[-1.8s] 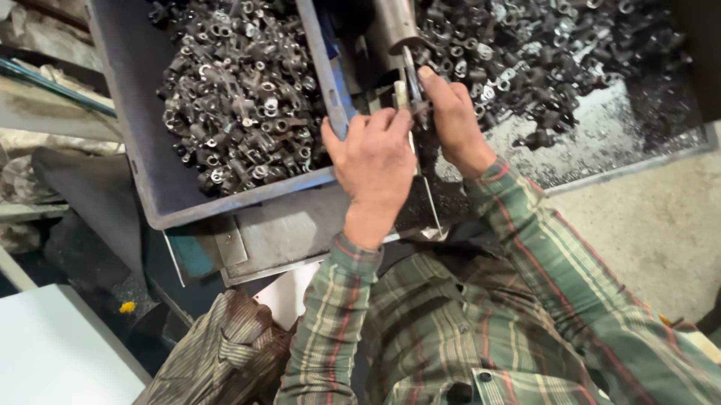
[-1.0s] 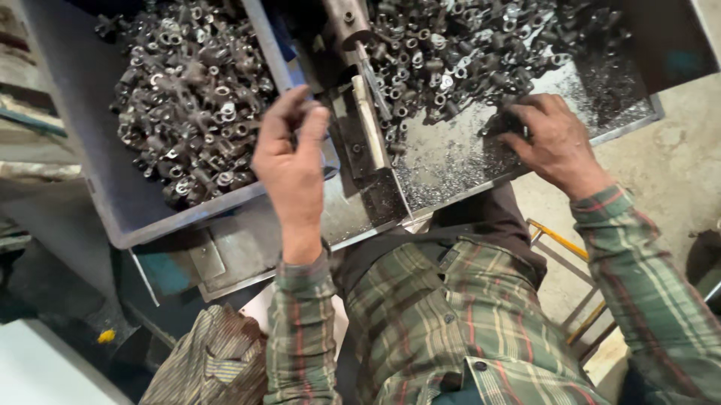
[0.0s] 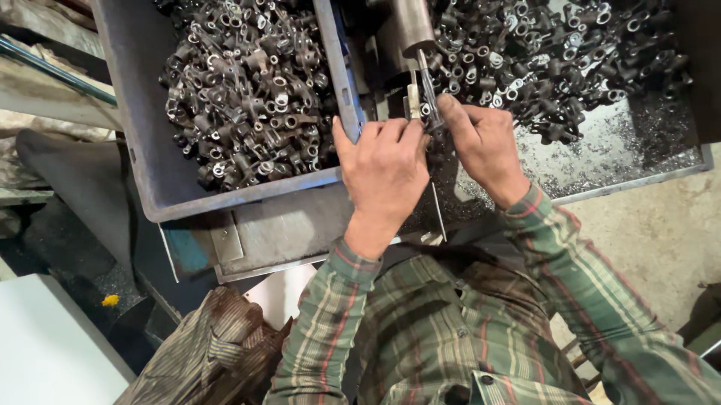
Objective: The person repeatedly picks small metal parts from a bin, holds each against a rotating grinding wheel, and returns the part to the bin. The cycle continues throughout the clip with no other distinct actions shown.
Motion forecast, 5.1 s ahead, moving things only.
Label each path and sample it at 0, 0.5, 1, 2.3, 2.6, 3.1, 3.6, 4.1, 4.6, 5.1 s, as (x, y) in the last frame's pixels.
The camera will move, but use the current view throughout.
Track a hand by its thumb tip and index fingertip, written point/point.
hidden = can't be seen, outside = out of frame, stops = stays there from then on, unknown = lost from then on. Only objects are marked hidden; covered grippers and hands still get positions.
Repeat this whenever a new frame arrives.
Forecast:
small metal rocker part: (433, 119) (430, 113) (431, 162) hidden hidden hidden hidden hidden hidden hidden
small metal rocker part: hidden hidden hidden (471, 194) (468, 175) (440, 145) (432, 128) (429, 123) (418, 135) hidden
left hand: (423, 138)/(416, 129) (407, 131)/(411, 117) (419, 161)/(412, 155) (431, 148)/(418, 139) (433, 154)/(420, 142) (432, 162)/(424, 145) (420, 140)/(414, 124) (413, 134)/(412, 116) (411, 149)/(404, 138) (376, 125)/(369, 111)
right hand: (447, 99)/(454, 132) (439, 78)/(427, 111) (452, 126)/(432, 161) (466, 208)/(472, 180) (482, 179)/(484, 170) (463, 136)/(463, 123) (453, 117)/(450, 105) (451, 99)/(435, 119) (438, 116)/(435, 128) (534, 139)/(536, 114)

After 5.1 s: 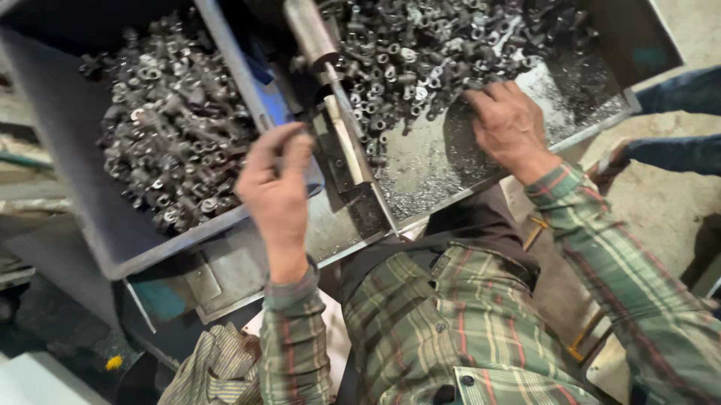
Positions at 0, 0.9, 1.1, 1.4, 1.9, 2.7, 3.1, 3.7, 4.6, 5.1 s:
small metal rocker part: (475, 90) (362, 127) (361, 124) (354, 106) (355, 148) hidden hidden hidden hidden hidden
small metal rocker part: hidden hidden hidden hidden hidden (365, 146) (357, 128) (357, 115) hidden hidden
small metal rocker part: hidden hidden hidden hidden hidden hidden hidden hidden (472, 62) (423, 127)
left hand: (305, 140)/(295, 128) (349, 140)/(346, 132) (344, 138)/(343, 126) (337, 127)/(334, 107) (345, 155)/(339, 149) (372, 159)/(337, 137) (357, 141)/(334, 127) (350, 133)/(340, 114) (282, 138)/(275, 123) (373, 159)/(344, 135)
right hand: (475, 117)/(469, 94) (373, 123)/(369, 98) (371, 117)/(369, 95) (366, 102)/(364, 86) (406, 146)/(406, 130) (392, 143)/(386, 130) (376, 125)/(370, 113) (373, 113)/(368, 99) (475, 71)/(470, 61) (444, 113)/(442, 106)

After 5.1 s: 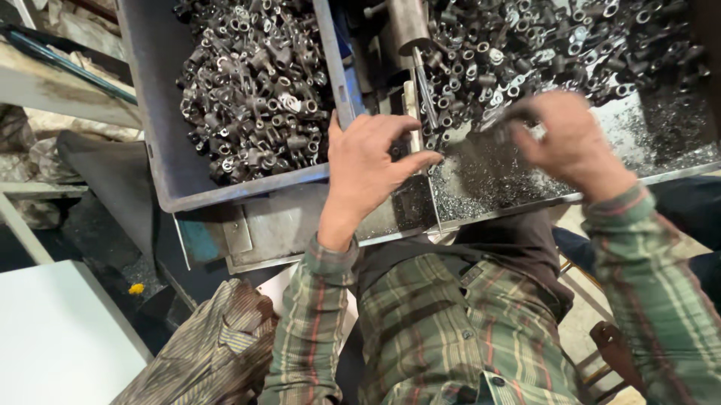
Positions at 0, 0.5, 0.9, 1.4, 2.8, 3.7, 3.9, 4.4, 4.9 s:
small metal rocker part: (487, 137) (436, 141) (430, 130) (426, 119) hidden hidden hidden hidden hidden
small metal rocker part: hidden hidden hidden hidden (538, 114) (406, 122) (409, 118) (409, 102) (411, 123)
left hand: (436, 159)/(412, 129) (431, 159)/(418, 142) (419, 139)/(409, 129) (414, 132)/(412, 114) (389, 139)/(375, 125) (389, 135)/(383, 125) (398, 128)/(387, 125) (398, 117)/(394, 103) (413, 131)/(402, 111)
right hand: (513, 128)/(513, 121) (462, 135)/(457, 128) (453, 122)/(448, 116) (449, 114)/(446, 105) (533, 126)/(538, 108) (424, 132)/(418, 109) (425, 122)/(421, 97) (416, 96)/(418, 80) (425, 92)/(424, 94)

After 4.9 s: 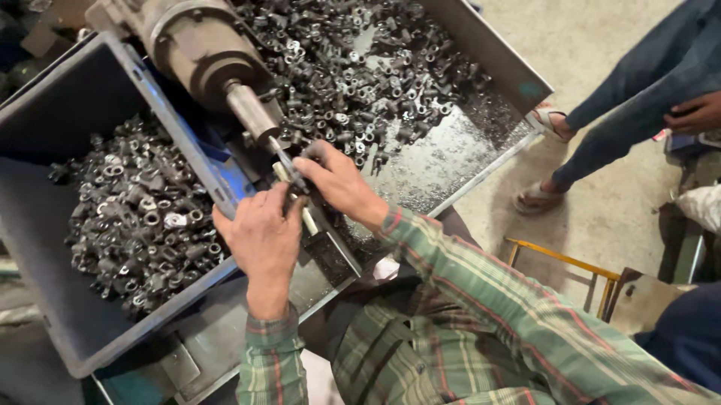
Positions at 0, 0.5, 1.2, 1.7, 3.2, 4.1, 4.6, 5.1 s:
small metal rocker part: hidden (433, 116) (338, 190) (320, 195) (318, 183) (327, 206) hidden hidden
small metal rocker part: hidden hidden hidden hidden hidden hidden (411, 161) (446, 143)
left hand: (302, 197)/(286, 185) (121, 260)/(162, 216) (336, 210)/(298, 186) (316, 208)/(294, 185) (294, 191)/(292, 180) (317, 215)/(308, 209) (235, 217)/(169, 168) (191, 150)/(122, 104)
right hand: (299, 163)/(303, 164) (437, 126)/(429, 110) (359, 179)/(349, 168) (339, 186)/(330, 176) (323, 175)/(321, 161) (353, 211)/(347, 194) (430, 164)/(433, 154) (459, 140)/(463, 142)

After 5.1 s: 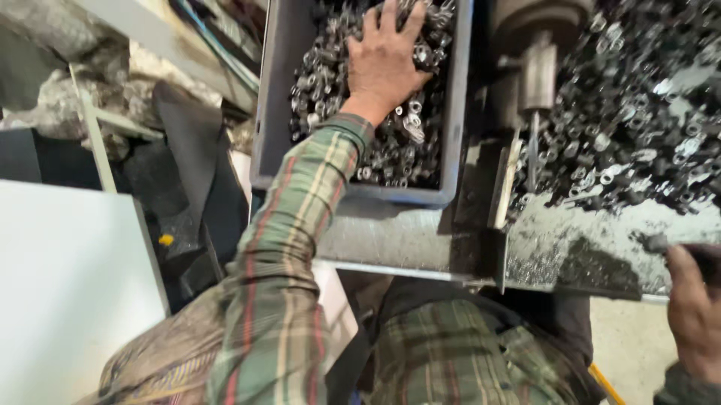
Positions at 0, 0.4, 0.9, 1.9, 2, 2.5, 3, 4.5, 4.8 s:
small metal rocker part: (656, 243) (692, 314) (644, 268) (493, 285) (434, 221) (521, 254) (526, 204) (525, 191) (524, 189)
left hand: (428, 74)/outside outside (393, 79)/(380, 28) (512, 289)/(524, 266) (439, 241)/(461, 222) (499, 264)/(509, 244) (512, 218)/(515, 197) (498, 196)/(510, 177) (501, 195)/(509, 176)
right hand: (678, 253)/(677, 257) (715, 304)/(705, 293) (662, 275)/(661, 270) (507, 320)/(490, 284) outside/(447, 397) (527, 267)/(533, 233) (545, 209)/(548, 193) (544, 192)/(559, 182) (542, 190)/(557, 180)

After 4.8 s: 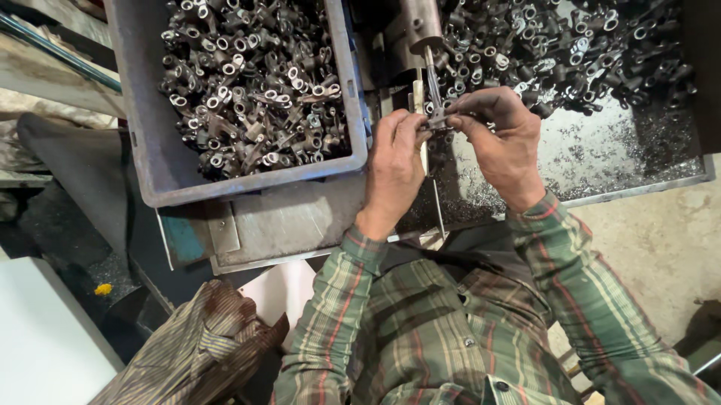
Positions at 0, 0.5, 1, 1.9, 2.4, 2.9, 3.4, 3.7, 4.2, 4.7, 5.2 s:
small metal rocker part: (438, 123) (430, 121) (255, 137) hidden hidden hidden hidden hidden hidden hidden hidden
small metal rocker part: hidden hidden (514, 128) (449, 137) (447, 132) (441, 137) (438, 119) (437, 118) (431, 117) hidden hidden
small metal rocker part: hidden hidden hidden hidden hidden hidden hidden hidden hidden (528, 100) (466, 167)
left hand: (420, 135)/(420, 113) (411, 136)/(415, 113) (272, 174)/(297, 164) (432, 150)/(430, 131) (431, 144)/(426, 132) (432, 143)/(424, 120) (424, 124)/(416, 106) (424, 117)/(418, 94) (423, 135)/(412, 107) (295, 147)/(325, 132) (456, 183)/(457, 166)
right hand: (455, 119)/(465, 105) (448, 117)/(456, 103) (524, 139)/(525, 119) (466, 142)/(461, 122) (461, 133)/(457, 109) (461, 131)/(448, 120) (455, 107)/(450, 103) (457, 99)/(448, 98) (452, 106)/(446, 105) (516, 106)/(526, 89) (479, 179)/(481, 156)

